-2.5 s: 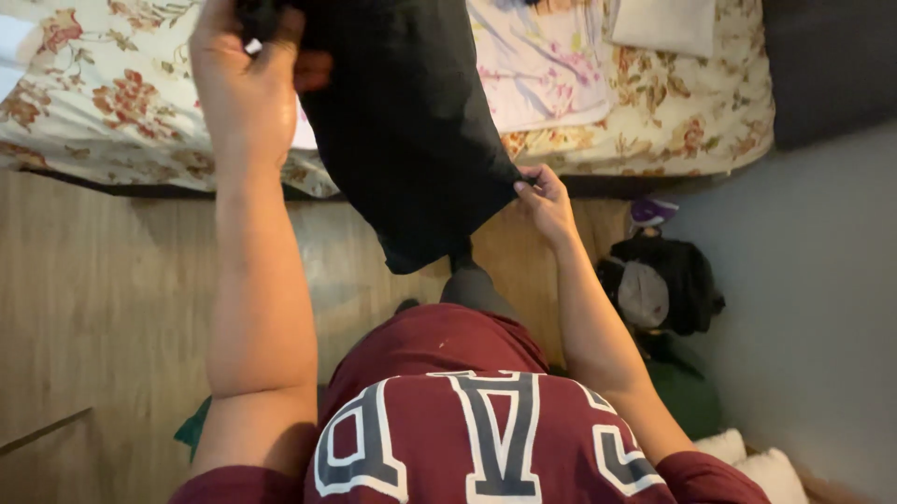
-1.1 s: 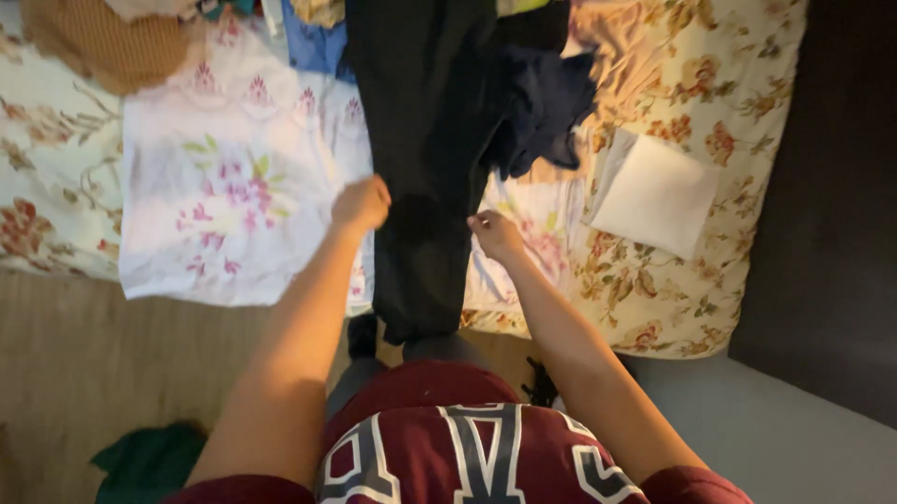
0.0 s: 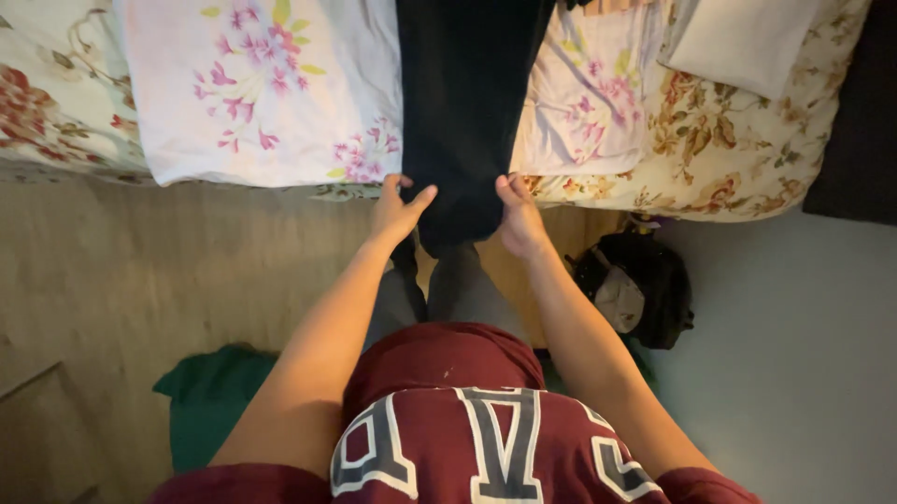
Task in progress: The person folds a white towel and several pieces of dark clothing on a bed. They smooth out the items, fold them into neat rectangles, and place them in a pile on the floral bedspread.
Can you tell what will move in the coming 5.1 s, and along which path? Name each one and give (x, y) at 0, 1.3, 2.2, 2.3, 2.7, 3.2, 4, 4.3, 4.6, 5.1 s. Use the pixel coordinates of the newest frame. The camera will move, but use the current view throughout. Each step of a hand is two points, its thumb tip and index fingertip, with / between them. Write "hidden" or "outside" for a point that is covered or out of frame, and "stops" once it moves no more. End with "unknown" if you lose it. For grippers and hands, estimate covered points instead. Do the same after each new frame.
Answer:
black pants: (465, 77) (398, 111) (329, 106) (317, 102) (272, 54) outside (341, 30) (351, 47) (331, 36) (356, 48)
left hand: (434, 187)/(407, 183) (311, 296)/(294, 266) (156, 274)/(138, 249) (126, 256)/(98, 233) outside outside (144, 65)/(74, 39) (129, 71)/(138, 82) (52, 20)/(59, 20) (158, 95)/(151, 100)
right hand: (502, 178)/(502, 189) (405, 115)/(414, 87) outside outside outside (653, 25)/(645, 24) (467, 70)/(471, 38) (387, 123)/(394, 78) (364, 142)/(368, 95) (383, 111)/(389, 67)

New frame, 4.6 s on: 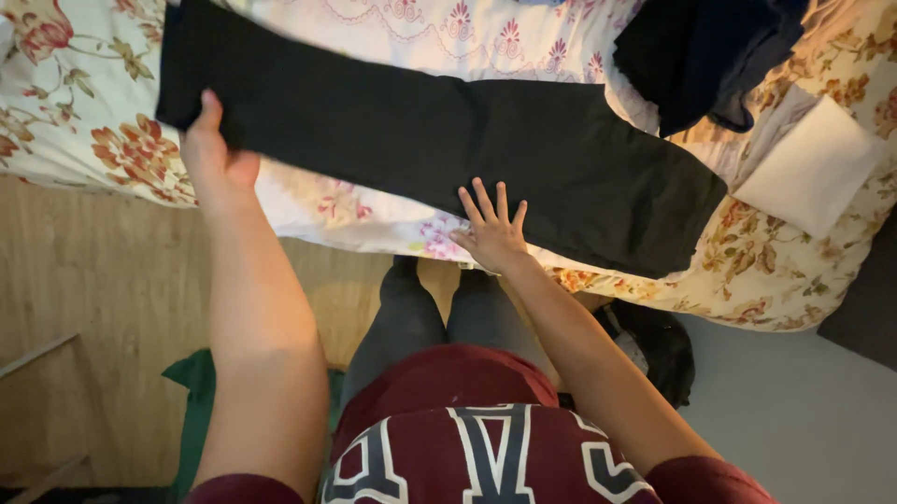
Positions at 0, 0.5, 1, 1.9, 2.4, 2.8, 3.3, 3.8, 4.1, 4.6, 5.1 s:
black pants: (448, 140) (461, 143) (470, 150) (499, 163) (489, 160) (453, 148) (445, 145) (448, 145) (443, 143) (473, 149) (583, 162)
left hand: (206, 97)/(206, 91) (268, 153)/(257, 154) (444, 208)/(445, 207) (525, 219)/(513, 224) (402, 165)/(410, 168) (265, 132)/(279, 133) (259, 129)/(252, 130) (233, 138)/(206, 150) (229, 123)/(207, 148) (255, 86)/(258, 93) (589, 217)/(612, 171)
right hand: (454, 233)/(464, 189) (475, 205)/(489, 168) (638, 262)/(635, 267) (667, 264)/(660, 268) (607, 240)/(633, 228) (459, 158)/(476, 127) (404, 151)/(418, 113) (406, 152)/(420, 115) (403, 152)/(420, 115) (431, 152)/(448, 116) (616, 152)/(578, 159)

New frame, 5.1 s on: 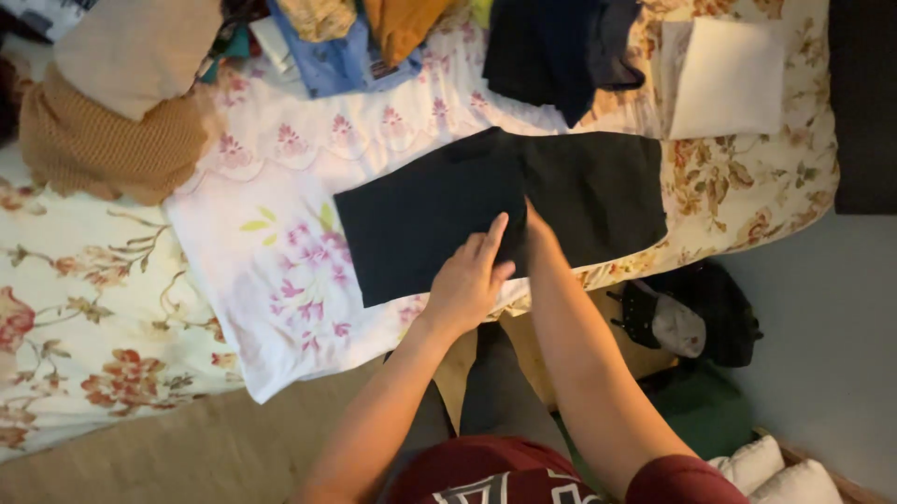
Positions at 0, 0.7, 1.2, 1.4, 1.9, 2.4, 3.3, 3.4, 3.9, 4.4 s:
black pants: (491, 203) (556, 189) (554, 187) (573, 190) (565, 188) (551, 188) (603, 184) (625, 183) (637, 185) (613, 185)
left hand: (503, 268)/(501, 217) (541, 254)/(563, 199) (527, 257)/(551, 214) (561, 254)/(555, 213) (503, 228)/(478, 188) (511, 191)/(503, 154) (578, 202)/(567, 172) (635, 198)/(625, 159) (607, 158)/(597, 129) (577, 137)/(550, 132)
right hand: (522, 173)/(500, 188) (628, 183)/(631, 161) (659, 177)/(675, 153) (647, 172)/(686, 135) (533, 193)/(549, 163) (592, 168)/(620, 142) (556, 176)/(567, 146) (593, 172)/(579, 153) (723, 252)/(676, 213) (685, 218)/(666, 232)

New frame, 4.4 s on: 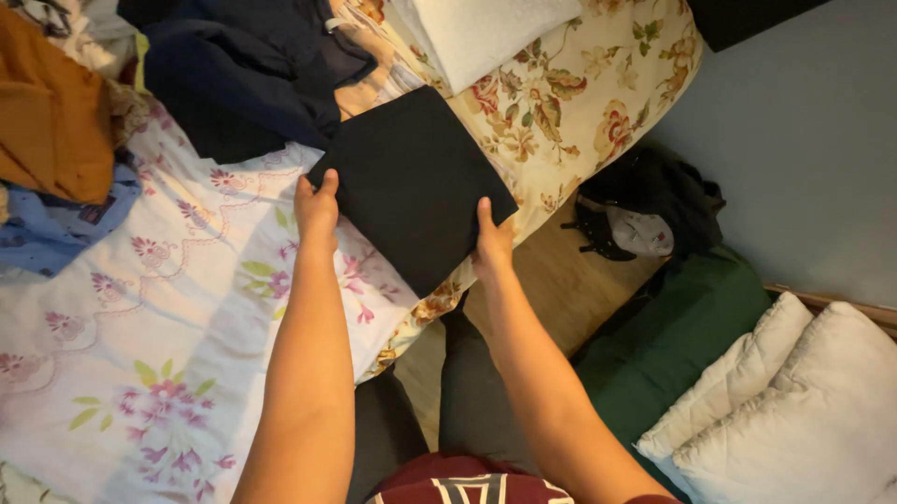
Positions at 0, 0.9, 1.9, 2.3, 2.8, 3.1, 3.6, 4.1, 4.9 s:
black pants: (413, 185) (302, 246) (330, 253) (357, 214) outside outside outside outside (485, 6)
navy blue shorts: (249, 77) (249, 77) (249, 77) (249, 77) (249, 77) (249, 77) (249, 77) (249, 77) (220, 68)
left hand: (331, 169)/(311, 172) (381, 369)/(399, 327) (273, 281)/(263, 274) (294, 233)/(298, 214) (435, 30)/(437, 15) (434, 35)/(409, 30) (446, 54)/(417, 40) (429, 57)/(417, 27) (62, 132)/outside
right hand: (485, 194)/(492, 205) (425, 232)/(438, 232) (410, 272)/(426, 278) (456, 195)/(482, 181) outside outside outside (508, 54)/(502, 14) (273, 115)/outside

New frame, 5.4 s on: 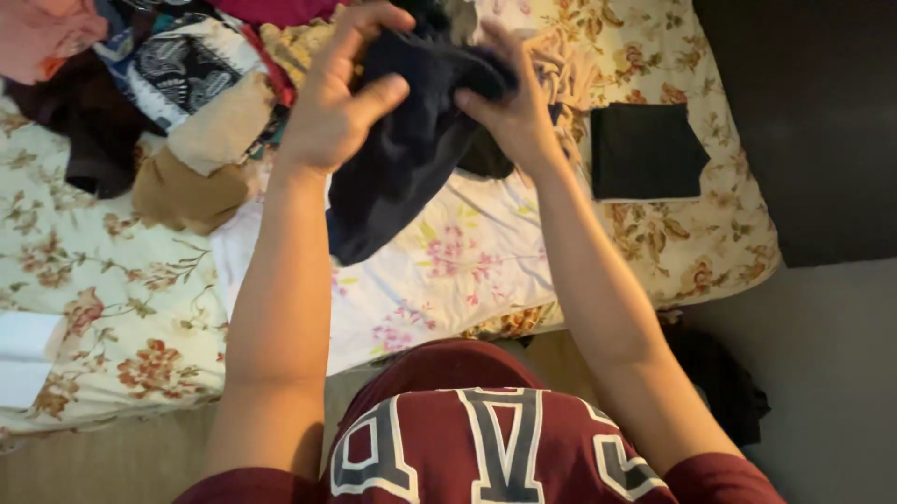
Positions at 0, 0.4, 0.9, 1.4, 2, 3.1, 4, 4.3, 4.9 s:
navy blue shorts: (406, 133) (426, 201) (410, 154) (427, 135) (411, 210) (437, 230) (467, 233) (516, 240) (489, 284)
left hand: (401, 96)/(407, 25) (412, 200)/(417, 102) (358, 145)/(342, 129) (336, 143)/(319, 132) (287, 193)/(277, 186) (402, 226)/(403, 206) (366, 242)/(382, 219) (449, 299)/(471, 301) (471, 268)/(484, 238)
right hand: (460, 98)/(488, 30) (449, 156)/(443, 143) (530, 83)/(514, 60) (550, 74)/(540, 64) (513, 134)/(498, 123) (581, 187)/(574, 163) (647, 181)/(633, 164) (625, 221)/(632, 204) (577, 266)/(552, 186)

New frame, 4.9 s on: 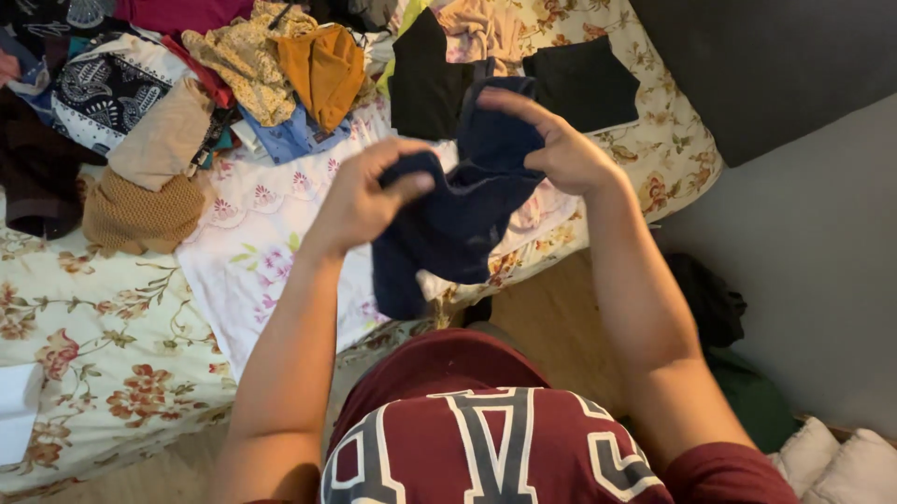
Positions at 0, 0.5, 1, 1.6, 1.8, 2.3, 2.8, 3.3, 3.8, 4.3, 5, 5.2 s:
navy blue shorts: (455, 217) (459, 226) (397, 212) (381, 196) (392, 174) (381, 97) (399, 248) (400, 255) (397, 246) (396, 230) stops
left hand: (430, 189)/(436, 156) (428, 198)/(434, 180) (383, 182)/(380, 174) (334, 145)/(335, 141) (355, 159)/(335, 123) (326, 133)/(314, 73) (388, 349)/(398, 324) (358, 284)/(351, 291) (388, 353)/(393, 312) (362, 266)/(363, 276) (358, 266)/(352, 261) (350, 264)/(345, 258)
right hand: (531, 177)/(489, 101) (518, 189)/(472, 192) (474, 185)/(449, 193) (446, 162)/(448, 137) (462, 139)/(414, 60) (455, 95)/(433, 51) (470, 294)/(449, 290) (457, 306)/(445, 302) (449, 283)/(443, 274) (447, 232)/(451, 229) (433, 220)/(433, 218) (430, 219)/(434, 219)

